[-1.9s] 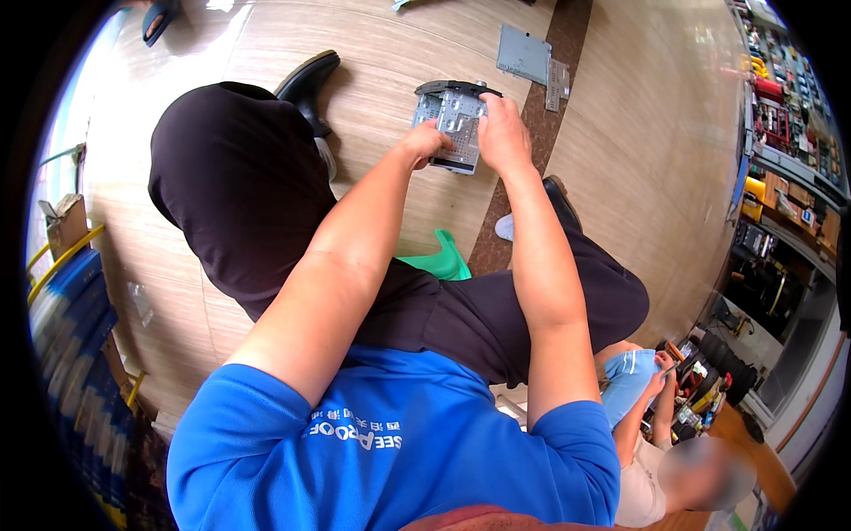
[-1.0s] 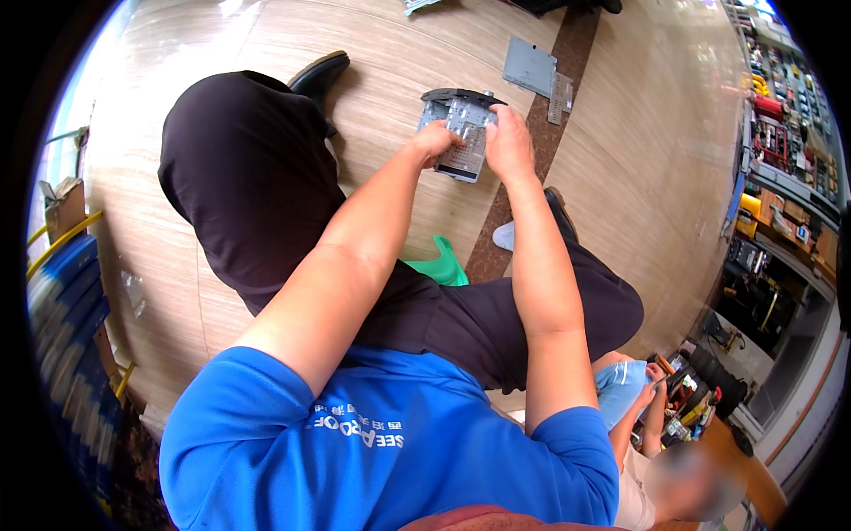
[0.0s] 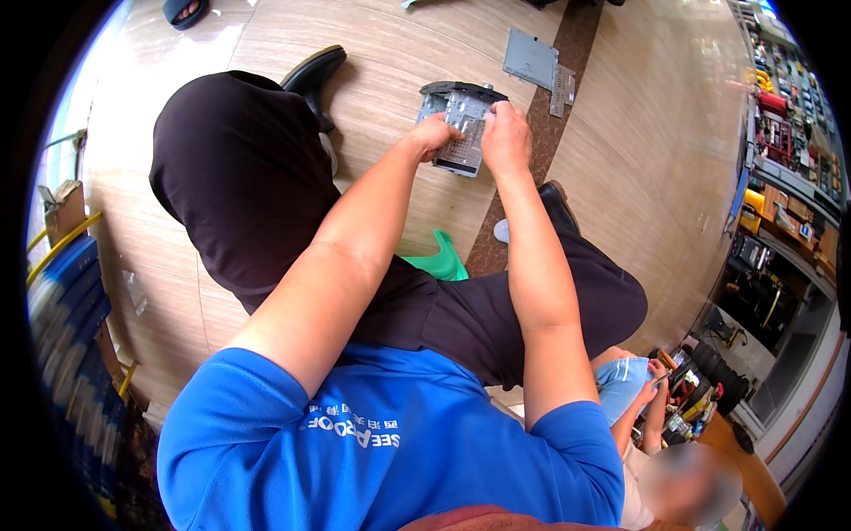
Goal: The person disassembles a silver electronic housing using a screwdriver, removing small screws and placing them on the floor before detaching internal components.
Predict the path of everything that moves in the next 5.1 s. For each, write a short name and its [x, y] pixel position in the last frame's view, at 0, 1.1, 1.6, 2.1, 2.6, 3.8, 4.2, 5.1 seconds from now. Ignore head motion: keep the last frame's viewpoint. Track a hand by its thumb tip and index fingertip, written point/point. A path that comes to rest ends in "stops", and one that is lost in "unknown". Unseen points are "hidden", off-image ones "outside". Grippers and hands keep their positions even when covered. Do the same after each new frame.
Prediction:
small screwdriver: [491, 114] [499, 159] [520, 165] [534, 177] [508, 165] hidden hidden [691, 227]
right hand: [489, 115]/[495, 110] [513, 183]/[514, 175] [525, 183]/[530, 179] [515, 178]/[515, 163] [513, 175]/[509, 170] [490, 180]/[483, 174] [529, 167]/[526, 159] [689, 236]/[693, 230]

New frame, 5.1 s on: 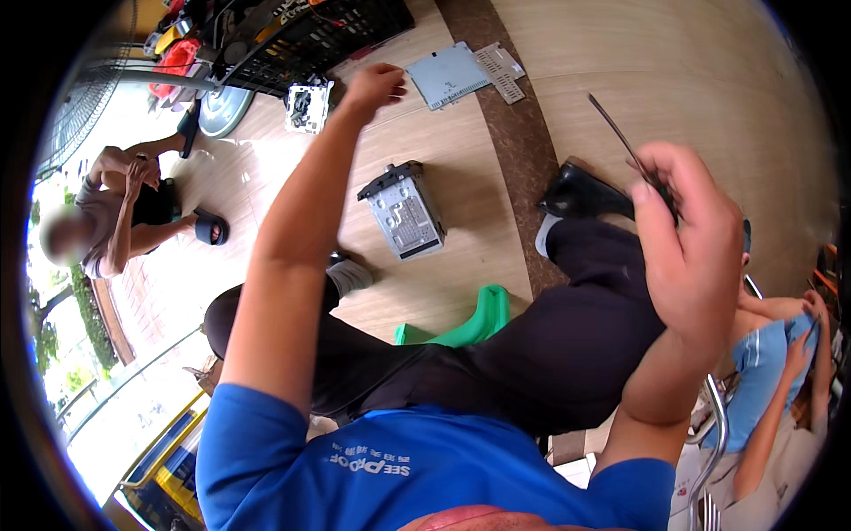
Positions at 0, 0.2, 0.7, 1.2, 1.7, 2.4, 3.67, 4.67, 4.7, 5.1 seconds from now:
small screwdriver: [638, 162] [681, 173] [707, 155] [687, 132] [682, 150] [670, 149] [370, 215] [361, 235] [359, 236] [375, 210]
left hand: [400, 73]/[402, 76] [433, 97]/[432, 100] [440, 94]/[441, 95] [440, 96]/[441, 93] [449, 96]/[445, 92] [447, 94]/[448, 94] [388, 220]/[407, 213] [354, 249]/[372, 262] [352, 251]/[370, 263] [341, 228]/[359, 220]
right hand: [645, 183]/[647, 165] [684, 196]/[678, 173] [703, 183]/[693, 158] [676, 149]/[671, 133] [674, 173]/[666, 155] [661, 167]/[656, 144] [388, 235]/[392, 222] [362, 254]/[361, 248] [362, 256]/[361, 249] [370, 231]/[375, 225]

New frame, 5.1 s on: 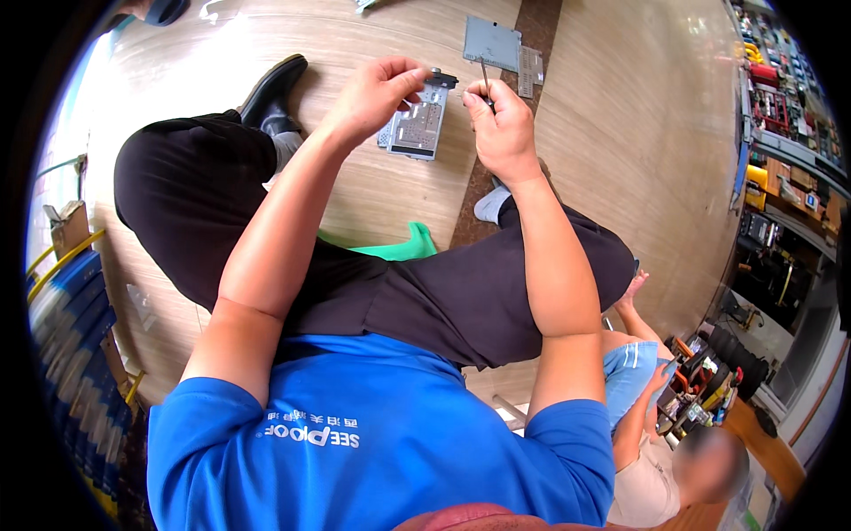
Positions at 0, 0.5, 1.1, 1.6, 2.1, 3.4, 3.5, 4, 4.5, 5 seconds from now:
small screwdriver: [487, 86] [462, 113] [457, 114] [456, 111] [453, 107] [448, 110] [448, 125] [456, 106] [447, 92] [450, 117]
left hand: [428, 77]/[436, 85] [386, 105]/[387, 107] [382, 109]/[383, 108] [442, 115]/[442, 125] [438, 110]/[437, 125] [438, 114]/[437, 127] [438, 117]/[436, 131] [443, 115]/[441, 125] [438, 118]/[439, 126] [377, 103]/[377, 106]
right hand: [465, 98]/[468, 97] [450, 123]/[454, 122] [445, 122]/[448, 122] [448, 119]/[447, 120] [444, 117]/[446, 118] [446, 117]/[449, 116] [445, 120]/[447, 120] [448, 118]/[451, 118] [449, 122]/[453, 122] [449, 128]/[453, 127]

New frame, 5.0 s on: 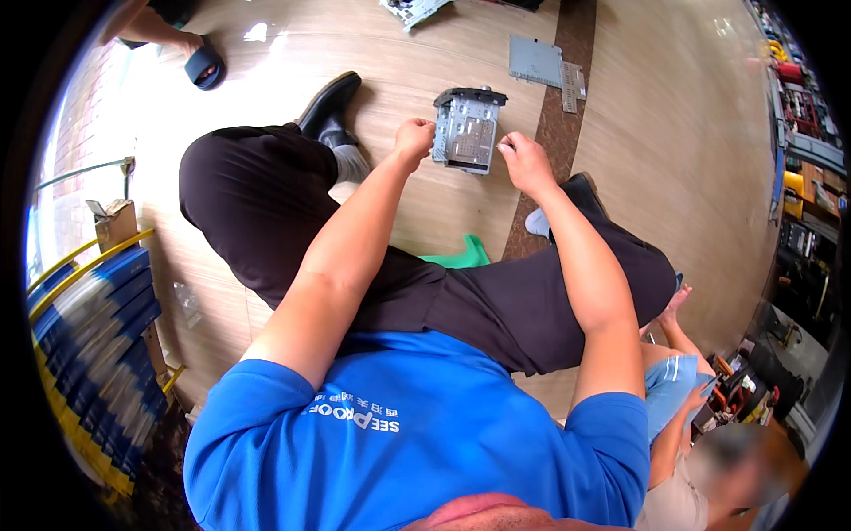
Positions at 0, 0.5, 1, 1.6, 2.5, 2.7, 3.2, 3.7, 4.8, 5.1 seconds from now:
small screwdriver: [505, 137] [493, 152] [494, 136] [493, 137] [457, 143] [460, 142] [465, 145] [472, 151] [485, 148] [479, 144]
left hand: [435, 122]/[436, 125] [457, 147]/[458, 151] [459, 156]/[460, 154] [458, 157]/[460, 155] [458, 157]/[459, 156] [458, 157]/[459, 156] [461, 158]/[462, 157] [467, 166]/[467, 161] [454, 147]/[453, 152] [452, 146]/[452, 152]
right hand: [505, 147]/[509, 147] [491, 158]/[497, 157] [495, 143]/[500, 143] [490, 141]/[496, 140] [459, 152]/[464, 151] [459, 151]/[464, 148] [463, 150]/[469, 147] [469, 156]/[475, 150] [495, 156]/[494, 149] [487, 151]/[484, 145]

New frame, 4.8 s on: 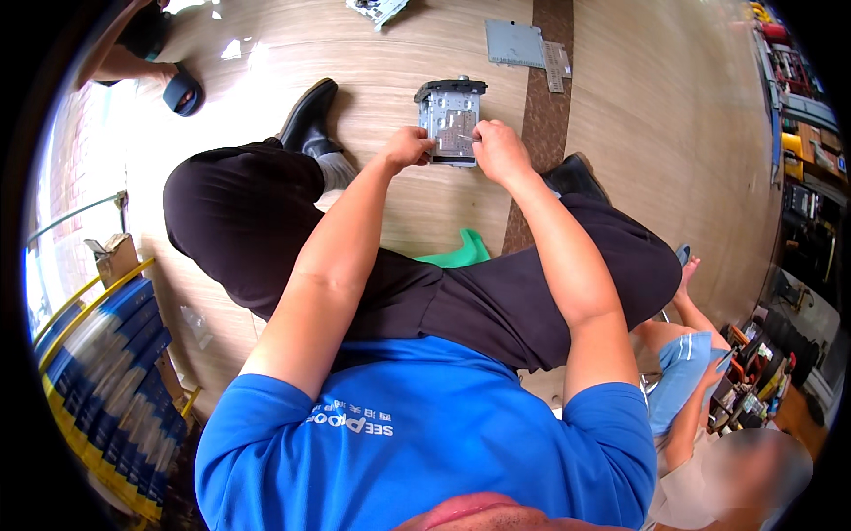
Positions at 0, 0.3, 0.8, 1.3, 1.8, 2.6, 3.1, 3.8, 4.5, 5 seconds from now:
small screwdriver: [468, 137] [461, 134] [452, 135] [451, 136] [444, 141] [446, 138] [442, 138] [438, 136] [441, 134] [445, 138]
right hand: [480, 144]/[478, 137] [469, 140]/[466, 134] [460, 140]/[458, 134] [459, 138]/[456, 134] [458, 147]/[452, 144] [459, 144]/[456, 140] [457, 147]/[446, 132] stops

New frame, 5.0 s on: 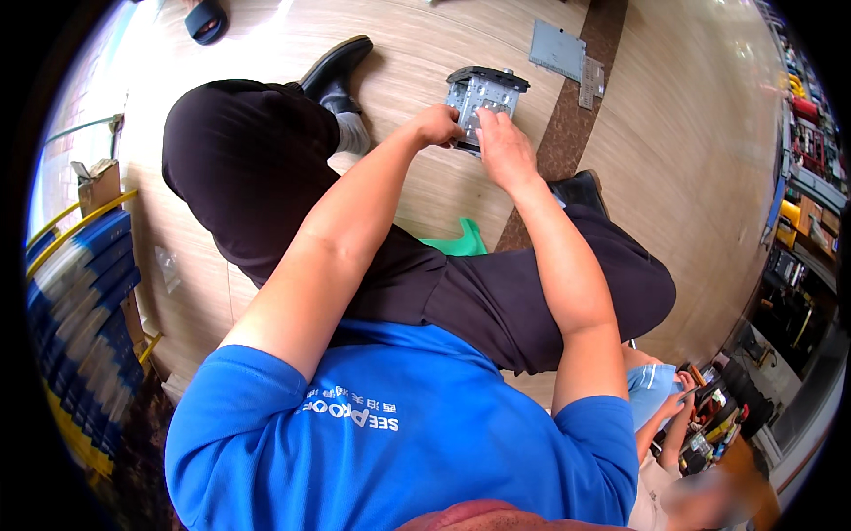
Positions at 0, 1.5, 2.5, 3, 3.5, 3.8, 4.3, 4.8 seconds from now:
small screwdriver: [476, 126] hidden hidden hidden hidden hidden [606, 84] [704, 112]
left hand: [466, 134]/[465, 132] [461, 130]/[462, 130] [462, 130]/[462, 132] [461, 133]/[459, 134] [459, 132]/[459, 131] [464, 132]/[465, 129] [459, 115]/[461, 114] [452, 115]/[450, 117]
right hand: [485, 134]/[480, 116] [468, 130]/[468, 124] [467, 130]/[465, 125] [466, 129]/[466, 122] [469, 129]/[468, 121] [473, 130]/[478, 124] [595, 89]/[599, 74] [709, 135]/[710, 120]

